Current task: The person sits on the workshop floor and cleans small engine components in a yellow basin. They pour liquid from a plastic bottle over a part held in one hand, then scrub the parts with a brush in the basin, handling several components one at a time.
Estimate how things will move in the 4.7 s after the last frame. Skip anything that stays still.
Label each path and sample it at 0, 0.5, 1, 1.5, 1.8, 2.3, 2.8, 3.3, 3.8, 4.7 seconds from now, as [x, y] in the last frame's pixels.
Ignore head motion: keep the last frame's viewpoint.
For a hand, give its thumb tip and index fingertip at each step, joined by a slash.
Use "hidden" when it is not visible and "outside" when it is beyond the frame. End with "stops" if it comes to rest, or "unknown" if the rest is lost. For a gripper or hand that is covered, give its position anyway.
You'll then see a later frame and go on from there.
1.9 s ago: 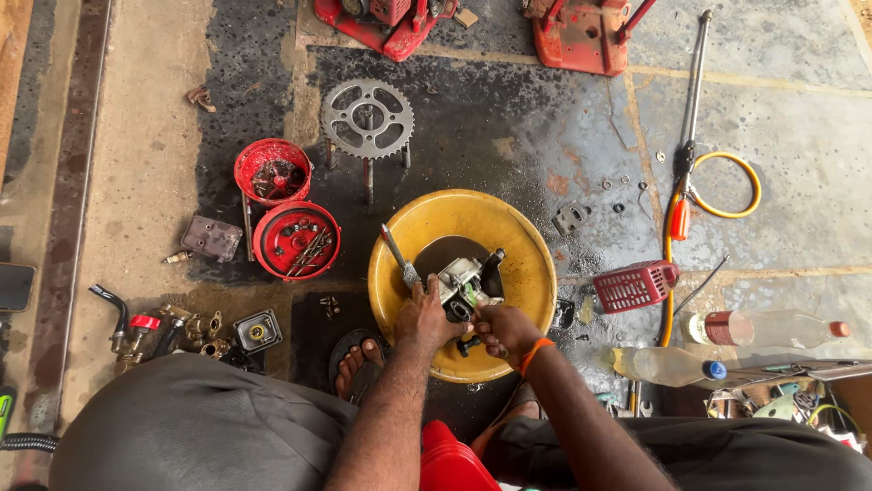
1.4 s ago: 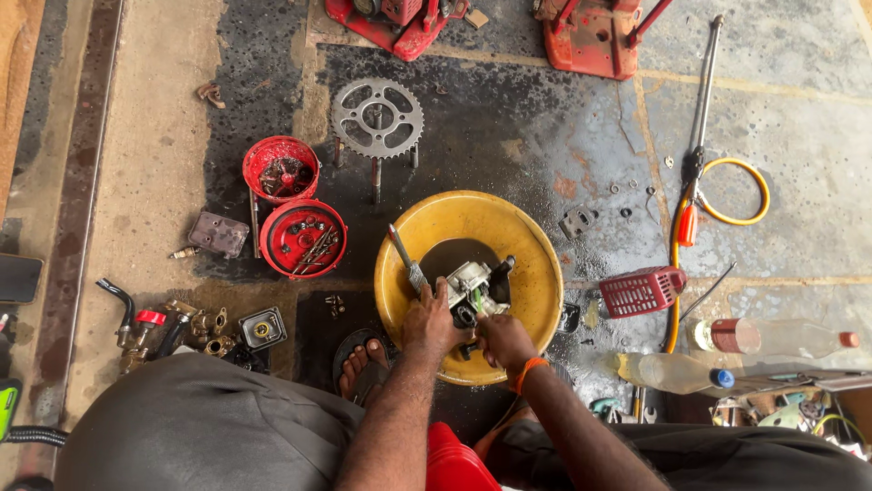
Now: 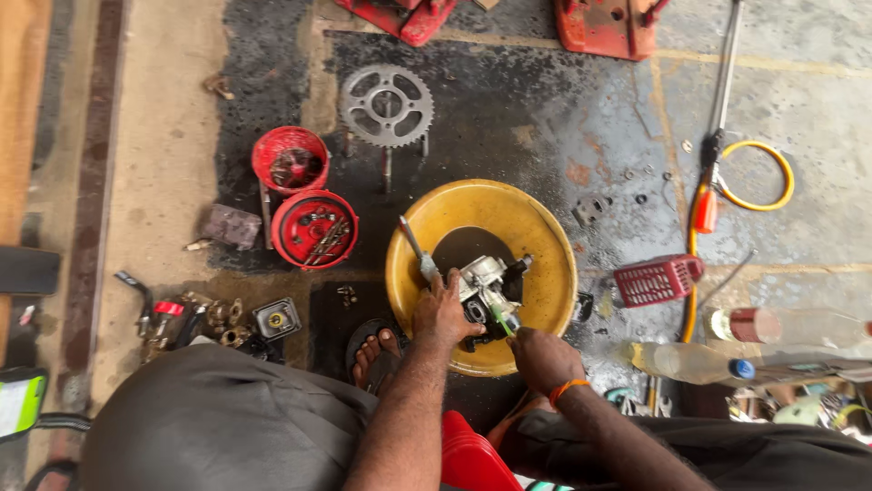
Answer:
green toothbrush: [501, 318] [491, 303] [497, 319] [497, 320] [487, 303] [493, 317] [488, 305] [494, 326] [494, 316] hidden
right hand: [503, 332]/[512, 344] [487, 322]/[500, 333] [505, 339]/[514, 337] [509, 338]/[520, 337] [497, 321]/[506, 327] [500, 328]/[507, 330] [501, 329]/[508, 330] [503, 332]/[516, 334] [504, 327]/[514, 330] [525, 313]/[525, 314]

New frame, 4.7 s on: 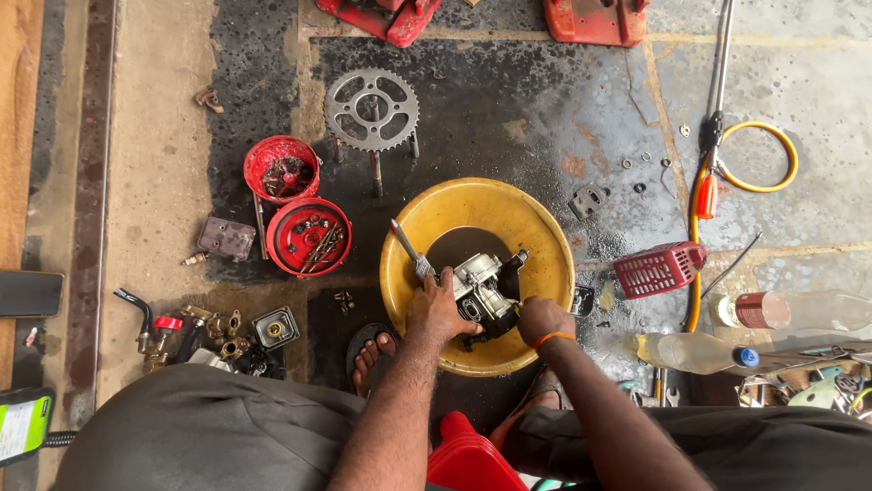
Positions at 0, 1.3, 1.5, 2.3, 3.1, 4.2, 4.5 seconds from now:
small metal engine block: [482, 292] [462, 251] [465, 258] [464, 254] [448, 269] [474, 262] [468, 264]
green toothbrush: hidden [514, 286] [494, 308] [518, 312] [452, 323] stops
dark-handled paintbrush: [410, 250] [410, 250] [410, 250] [410, 250] [490, 209] [512, 273] [518, 264]
left hand: [483, 332]/[445, 262] [468, 256]/[436, 271] [453, 250]/[436, 279] [471, 234]/[487, 270] [411, 253]/[402, 264] [483, 245]/[430, 253] [479, 242]/[428, 248]
right hand: [526, 310]/[527, 311] [516, 298]/[517, 300] [501, 309]/[505, 313] [521, 315]/[521, 315] [473, 196]/[473, 224] [523, 272]/[520, 257] [509, 273]/[504, 255]

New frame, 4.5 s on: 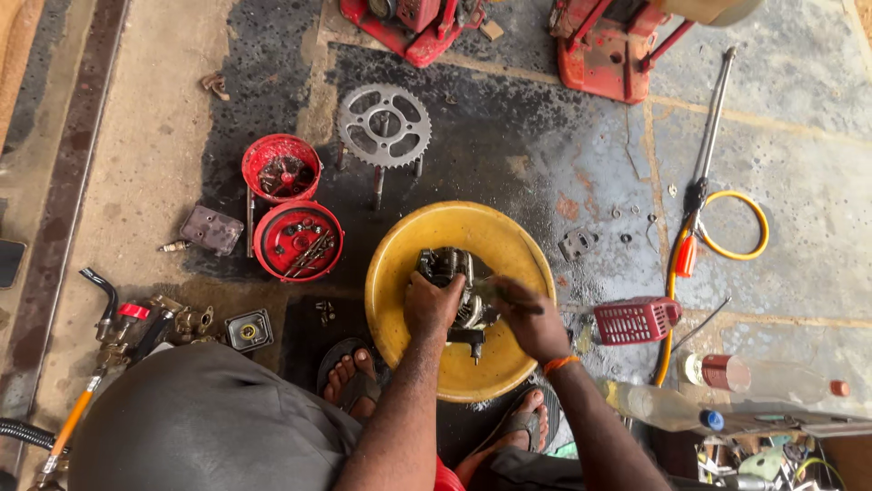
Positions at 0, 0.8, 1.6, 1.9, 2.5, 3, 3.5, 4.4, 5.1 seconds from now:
dark-handled paintbrush: [504, 299] [488, 277] [489, 293] [492, 277] [494, 298] [466, 298] [453, 300] [477, 289] [475, 298]
left hand: [468, 271]/[415, 269] [463, 270]/[417, 270] [465, 269]/[414, 267] [468, 271]/[419, 266] [457, 268]/[422, 260] [458, 262]/[418, 260] [461, 260]/[418, 252] [466, 259]/[429, 257] [458, 257]/[426, 265]
right hand: [493, 305]/[490, 287] [480, 298]/[475, 283] [483, 297]/[480, 284] [484, 293]/[483, 281] [480, 296]/[481, 285] [465, 318]/[456, 304] [459, 315]/[457, 305] [500, 284]/[503, 269] [489, 313]/[486, 294]

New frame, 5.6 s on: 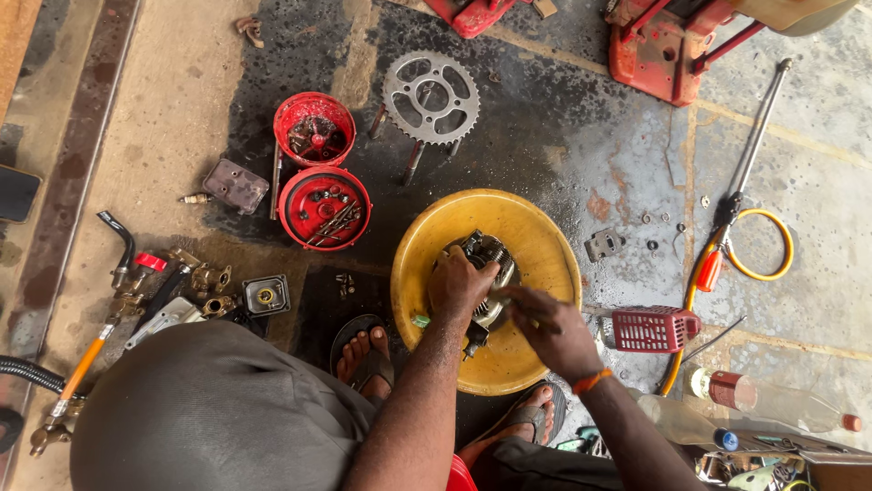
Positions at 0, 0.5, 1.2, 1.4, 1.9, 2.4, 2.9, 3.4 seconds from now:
dark-handled paintbrush: [519, 307] [507, 304] [496, 315] [523, 318] [491, 319] [496, 317] [489, 325] [501, 314]
right hand: [502, 319]/[492, 303] [498, 320]/[490, 298] [488, 315]/[488, 303] [488, 301]/[488, 288] [482, 315]/[476, 300] [493, 317]/[489, 300] [494, 330]/[489, 312] [498, 316]/[494, 299]

